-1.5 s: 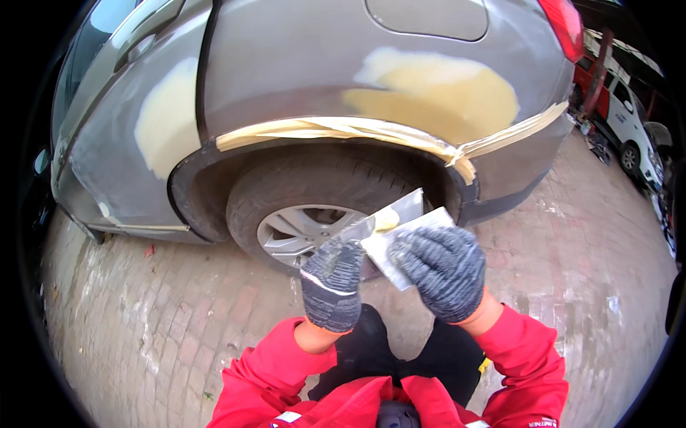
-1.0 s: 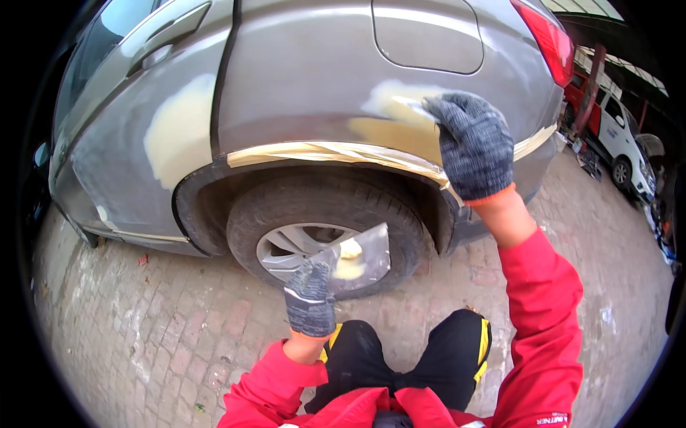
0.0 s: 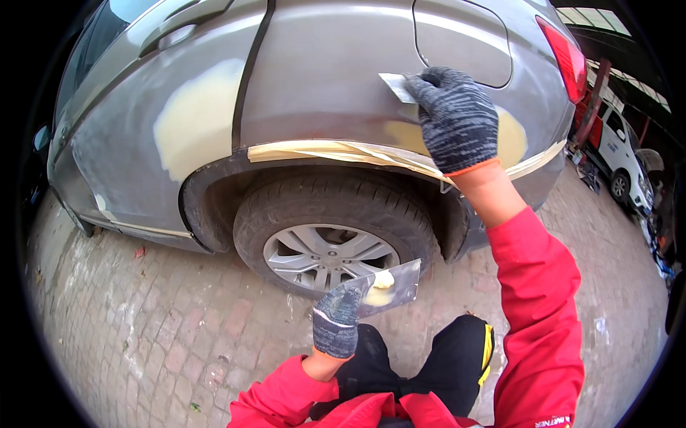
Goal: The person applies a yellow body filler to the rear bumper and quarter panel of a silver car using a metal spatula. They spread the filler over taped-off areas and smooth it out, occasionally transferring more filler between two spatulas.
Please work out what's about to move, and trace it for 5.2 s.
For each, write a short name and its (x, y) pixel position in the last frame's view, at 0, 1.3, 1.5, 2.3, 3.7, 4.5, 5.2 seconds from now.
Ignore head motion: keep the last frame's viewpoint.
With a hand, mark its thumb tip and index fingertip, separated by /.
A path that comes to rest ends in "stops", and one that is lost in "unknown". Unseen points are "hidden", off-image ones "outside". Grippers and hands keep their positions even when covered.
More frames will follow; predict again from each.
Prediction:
long metal spatula with yellow filler: (383, 287) (391, 287) (392, 290) (402, 289) (431, 286) (440, 287) (464, 278)
wide metal spreader spatula: (405, 89) (411, 112) (412, 137) (458, 104) (506, 124) (517, 118) (500, 263)
left hand: (355, 298)/(364, 286) (365, 306)/(370, 287) (361, 304)/(371, 287) (373, 304)/(384, 286) (401, 301)/(414, 280) (411, 300)/(423, 284) (445, 272)/(452, 268)
right hand: (428, 101)/(415, 84) (436, 129)/(420, 107) (435, 147)/(425, 132) (479, 120)/(468, 101) (519, 136)/(513, 123) (534, 131)/(523, 113) (502, 279)/(501, 262)

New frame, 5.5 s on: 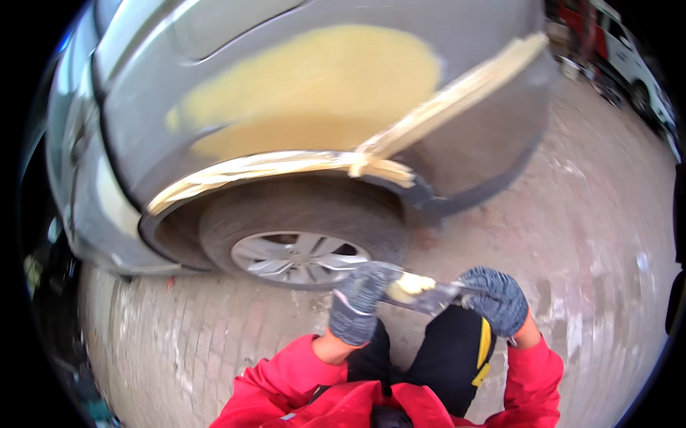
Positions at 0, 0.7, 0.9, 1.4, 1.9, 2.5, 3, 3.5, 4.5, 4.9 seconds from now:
long metal spatula with yellow filler: (413, 290) (484, 220) (484, 218) (526, 275) (590, 222) (606, 178) (587, 182) (570, 128) (562, 146) (573, 144)
wide metal spreader spatula: (463, 288) (496, 247) (500, 257) (561, 99) (545, 100) (550, 102) (538, 123) (578, 139) (537, 124) (559, 100)
left hand: (380, 276)/(393, 273) (465, 246)/(459, 228) (456, 212)/(462, 208) (497, 230)/(489, 259) (581, 172)/(556, 215) (595, 125)/(576, 171) (576, 142)/(560, 159) (569, 104)/(554, 117) (559, 91)/(545, 115) (569, 90)/(552, 113)
right hand: (463, 305)/(457, 287) (499, 274)/(495, 253) (511, 278)/(498, 262) (567, 114)/(566, 100) (547, 114)/(550, 99) (553, 121)/(557, 103) (542, 143)/(544, 122) (588, 160)/(583, 133) (539, 136)/(539, 118) (560, 118)/(566, 97)

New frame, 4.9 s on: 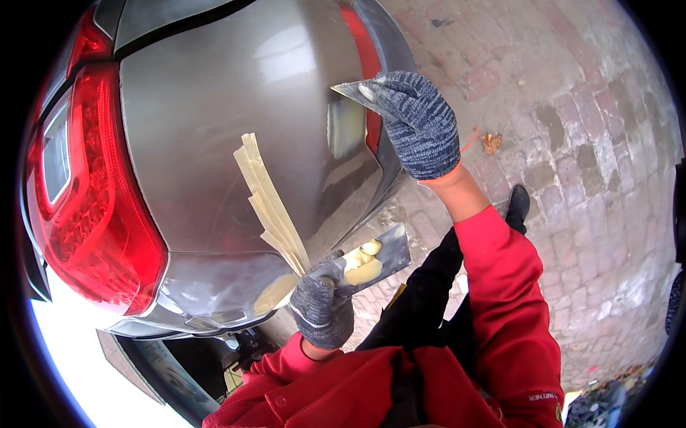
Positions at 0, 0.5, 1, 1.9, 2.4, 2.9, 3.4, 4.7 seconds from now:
long metal spatula with yellow filler: (370, 262) (373, 268) (374, 265) (406, 288) (410, 295) (401, 288) (377, 287) (387, 322)
wide metal spreader spatula: (362, 95) (356, 155) (355, 193) (393, 121) (390, 122) (429, 147) (430, 161) (409, 157)
left hand: (320, 289)/(333, 270) (324, 298)/(335, 278) (340, 284)/(337, 266) (350, 287)/(367, 269) (355, 290)/(373, 276) (350, 284)/(365, 268) (327, 287)/(339, 275) (331, 324)/(354, 307)
right hand: (385, 112)/(365, 91) (372, 172)/(360, 158) (369, 202)/(356, 190) (394, 111)/(391, 104) (387, 110)/(382, 107) (453, 154)/(438, 139) (437, 162)/(429, 153) (427, 173)/(416, 155)

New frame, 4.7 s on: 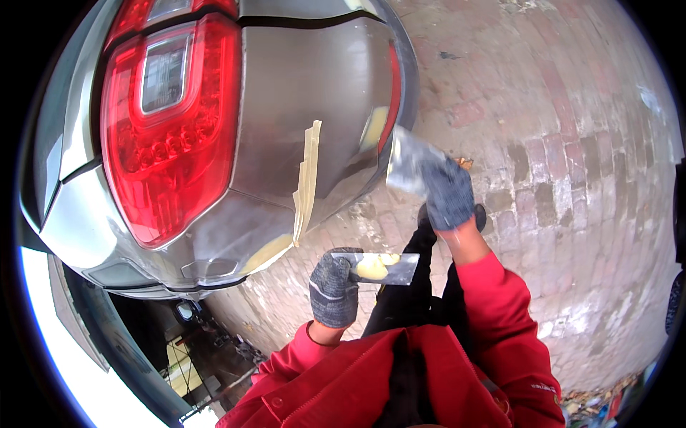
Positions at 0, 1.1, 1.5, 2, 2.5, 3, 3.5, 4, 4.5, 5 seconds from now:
long metal spatula with yellow filler: (378, 267) (344, 332) (297, 367) (304, 387) (286, 384) (297, 380) (295, 387) (314, 396) (293, 389) (285, 379)
wide metal spreader spatula: (409, 163) (357, 329) (312, 393) (302, 398) (317, 361) (297, 384) (290, 395) (292, 412) (317, 388) (312, 349)
left hand: (341, 264)/(354, 257) (320, 324)/(330, 320) (288, 363)/(290, 358) (299, 389)/(299, 378) (296, 391)/(283, 387) (309, 390)/(302, 383) (291, 386)/(286, 381) (300, 390)/(305, 384) (290, 390)/(288, 380) (292, 386)/(288, 376)
right hand: (419, 175)/(414, 162) (368, 337)/(355, 325) (313, 393)/(311, 390) (297, 397)/(298, 392) (326, 366)/(319, 362) (293, 384)/(291, 379) (296, 399)/(288, 395) (285, 412)/(288, 408) (310, 390)/(317, 387) (308, 351)/(305, 341)

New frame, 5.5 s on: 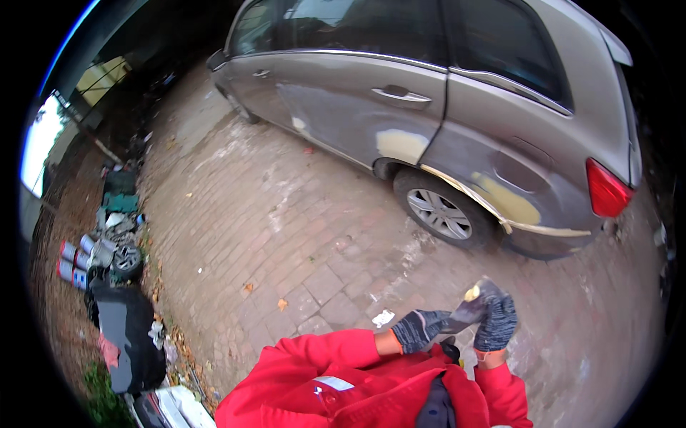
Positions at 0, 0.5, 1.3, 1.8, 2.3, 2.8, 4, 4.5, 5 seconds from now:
long metal spatula with yellow filler: (469, 307) (453, 346) (446, 418) (454, 412) (461, 409) (432, 391) (317, 313) (357, 341) (366, 345)
wide metal spreader spatula: (488, 301) (472, 351) (481, 426) (460, 411) (469, 400) (442, 398) (350, 348) (387, 343) (397, 348)
left hand: (444, 326)/(456, 317) (438, 327)/(447, 328) (444, 405)/(453, 404) (454, 405)/(464, 400) (439, 415)/(452, 408) (412, 408)/(422, 397) (301, 301)/(310, 301) (341, 349)/(355, 339) (344, 336)/(357, 331)
right hand: (491, 299)/(488, 294) (473, 365)/(474, 353) (497, 423)/(493, 418) (473, 410)/(476, 404) (477, 402)/(480, 395) (449, 398)/(449, 391) (362, 359)/(360, 350) (395, 344)/(402, 334) (396, 351)/(399, 348)

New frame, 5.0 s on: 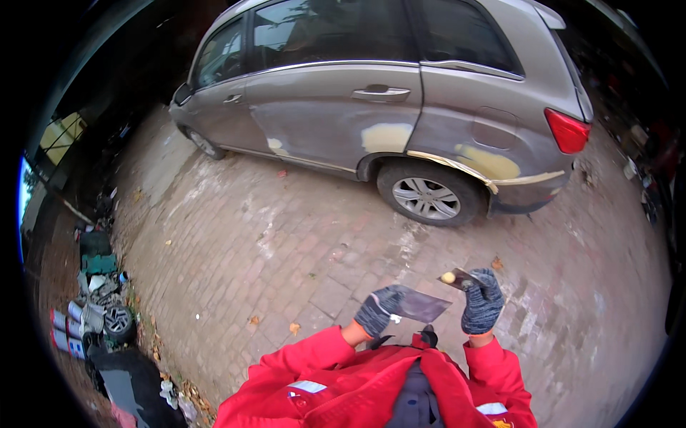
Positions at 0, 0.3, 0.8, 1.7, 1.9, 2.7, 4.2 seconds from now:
long metal spatula with yellow filler: (420, 306) (415, 298) (417, 266) (431, 302) (422, 294) (408, 266) (432, 295)
wide metal spreader spatula: (461, 280) (435, 289) (467, 289) (463, 284) (448, 287) (466, 285) (472, 283)
left hand: (397, 305)/(407, 296) (394, 288)/(403, 285) (394, 270)/(401, 265) (409, 295)/(417, 287) (401, 285)/(409, 274) (388, 272)/(392, 265) (404, 284)/(414, 276)
right hand: (461, 284)/(462, 279) (444, 300)/(441, 294) (477, 291)/(475, 284) (475, 287)/(473, 282) (455, 295)/(452, 291) (482, 283)/(479, 273) (481, 290)/(478, 284)

